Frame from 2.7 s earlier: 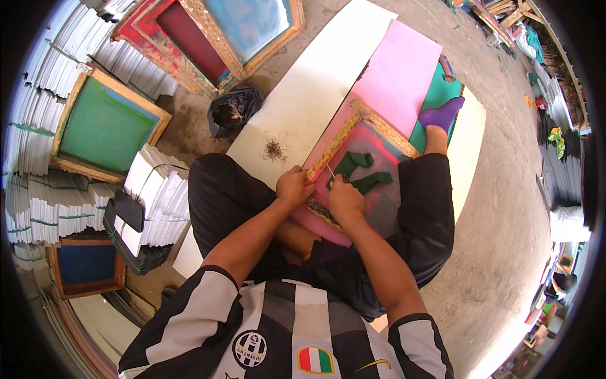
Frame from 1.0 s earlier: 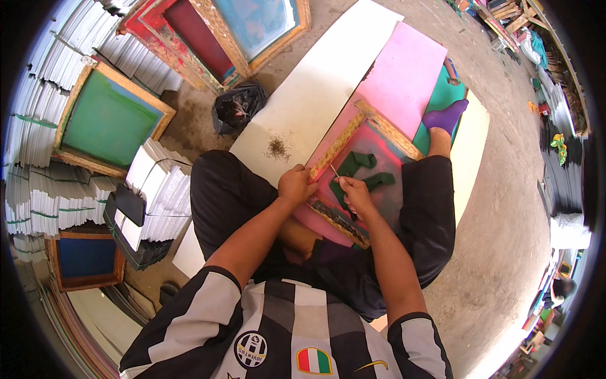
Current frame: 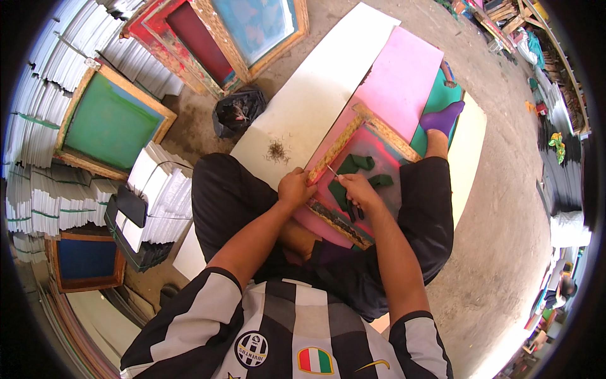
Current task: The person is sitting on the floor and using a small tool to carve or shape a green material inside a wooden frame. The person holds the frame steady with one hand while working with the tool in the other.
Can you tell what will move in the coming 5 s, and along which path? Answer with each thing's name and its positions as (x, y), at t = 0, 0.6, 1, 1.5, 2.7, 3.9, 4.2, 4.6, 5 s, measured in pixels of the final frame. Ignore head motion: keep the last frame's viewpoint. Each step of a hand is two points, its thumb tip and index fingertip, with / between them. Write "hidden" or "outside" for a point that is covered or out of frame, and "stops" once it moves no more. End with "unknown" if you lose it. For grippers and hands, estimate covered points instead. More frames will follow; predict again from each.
left hand: (314, 187)/(307, 180) (322, 173)/(318, 163) (320, 179)/(309, 176) stops
right hand: (339, 177)/(336, 181) (343, 176)/(344, 168) (336, 184)/(339, 181) (334, 184)/(339, 184) (332, 181)/(335, 179) (337, 182)/(341, 183) (332, 180)/(334, 178) (339, 182)/(342, 178) (336, 184)/(343, 182)

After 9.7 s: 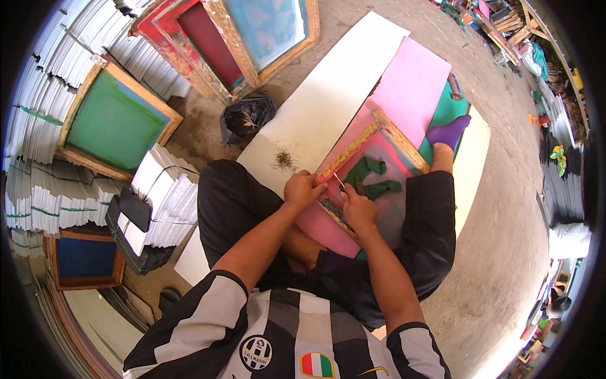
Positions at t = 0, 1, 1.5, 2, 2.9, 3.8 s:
right hand: (345, 194)/(348, 188) (337, 197)/(340, 192) (339, 196)/(343, 194) (337, 200)/(343, 201) (337, 192)/(332, 193) (336, 198)/(340, 192)

